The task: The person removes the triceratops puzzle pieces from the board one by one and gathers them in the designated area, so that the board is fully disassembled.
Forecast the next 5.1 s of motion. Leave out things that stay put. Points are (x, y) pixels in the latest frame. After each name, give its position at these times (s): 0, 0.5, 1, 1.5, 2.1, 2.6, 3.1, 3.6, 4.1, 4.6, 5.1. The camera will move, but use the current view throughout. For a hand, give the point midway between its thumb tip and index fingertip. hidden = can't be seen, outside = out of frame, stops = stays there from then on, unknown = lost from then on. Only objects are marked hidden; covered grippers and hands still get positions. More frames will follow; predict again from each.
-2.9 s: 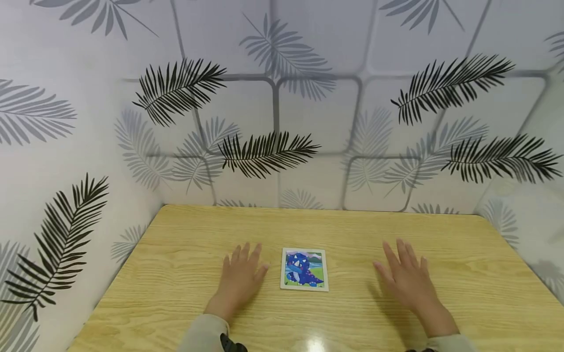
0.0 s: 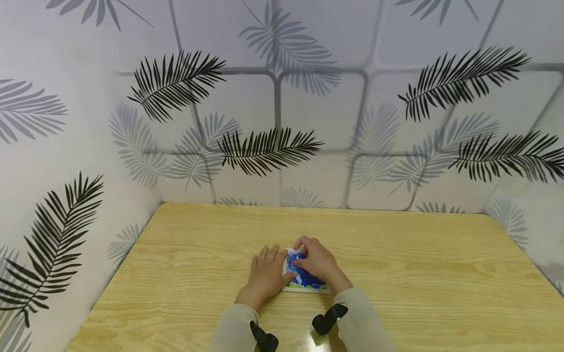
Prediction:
puzzle corner piece with pink sky and blue frill: (293, 257) (295, 256) (311, 250) (335, 252) (343, 256) stops
right hand: (294, 250) (297, 245) (312, 238) (334, 240) (342, 244) (345, 243) (345, 241) (332, 239) (308, 243) (299, 249) (298, 253)

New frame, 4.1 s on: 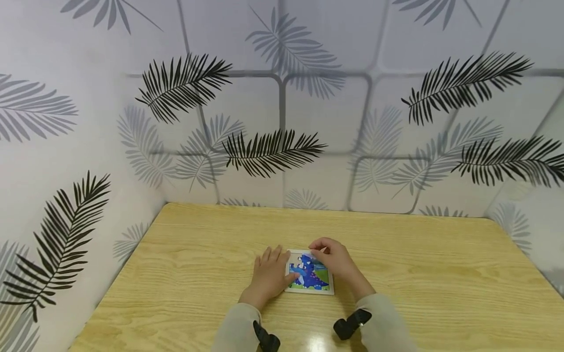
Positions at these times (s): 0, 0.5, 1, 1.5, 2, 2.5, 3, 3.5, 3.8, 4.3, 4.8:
puzzle edge piece with blue frill and white horn: (308, 259) (305, 258) (306, 258) (306, 257) (308, 258) (311, 256) (329, 252) (357, 255) (362, 257) stops
right hand: (311, 244) (302, 250) (301, 254) (303, 250) (306, 248) (310, 244) (329, 240) (354, 243) (358, 245) stops

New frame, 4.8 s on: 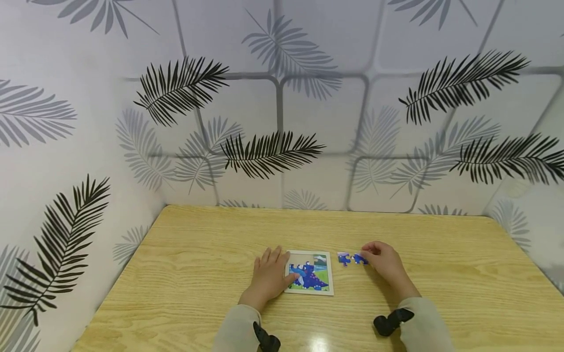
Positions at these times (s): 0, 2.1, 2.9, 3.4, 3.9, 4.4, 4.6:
puzzle corner piece with mountain: (320, 260) (320, 260) (320, 260) (321, 258) (321, 258) (336, 256) (346, 256)
right hand: (357, 246) (318, 251) (317, 252) (318, 252) (320, 250) (335, 245) (344, 245)

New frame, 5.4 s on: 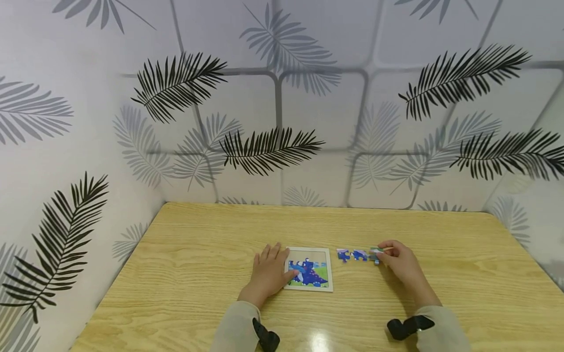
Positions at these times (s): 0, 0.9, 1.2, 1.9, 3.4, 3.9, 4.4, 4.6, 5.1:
puzzle edge piece with light blue snout: (296, 268) (296, 268) (296, 268) (296, 268) (296, 268) (297, 267) (296, 267) (297, 267) (319, 258)
right hand: (372, 244) (376, 248) (375, 247) (371, 244) (300, 256) (298, 259) (300, 256) (301, 255) (323, 247)

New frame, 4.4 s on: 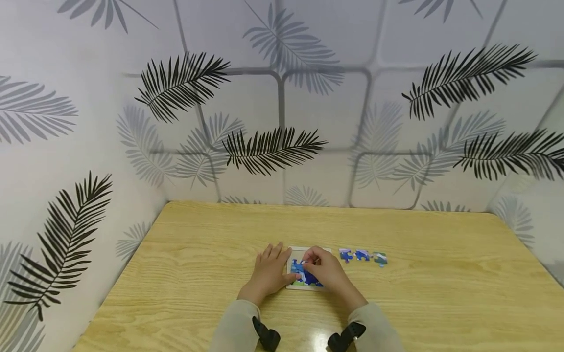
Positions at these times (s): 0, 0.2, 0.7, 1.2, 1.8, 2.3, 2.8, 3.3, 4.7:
puzzle edge piece with light blue snout: (299, 267) (299, 267) (322, 258) (347, 268) (351, 270) stops
right hand: (303, 255) (304, 255) (325, 247) (348, 256) (354, 253) (351, 254) (330, 254) (309, 256) (313, 255)

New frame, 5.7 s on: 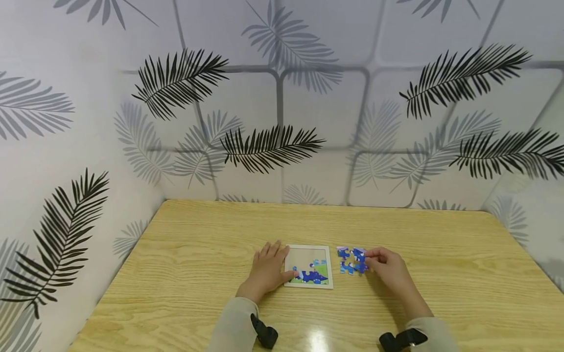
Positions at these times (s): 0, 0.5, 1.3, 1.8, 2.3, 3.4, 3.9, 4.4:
puzzle edge piece with green grass and water: (321, 267) (321, 267) (321, 267) (321, 267) (321, 267) (319, 265) (320, 265) (338, 260)
right hand: (359, 251) (364, 257) (365, 256) (354, 253) (326, 254) (321, 257) (322, 253) (339, 249)

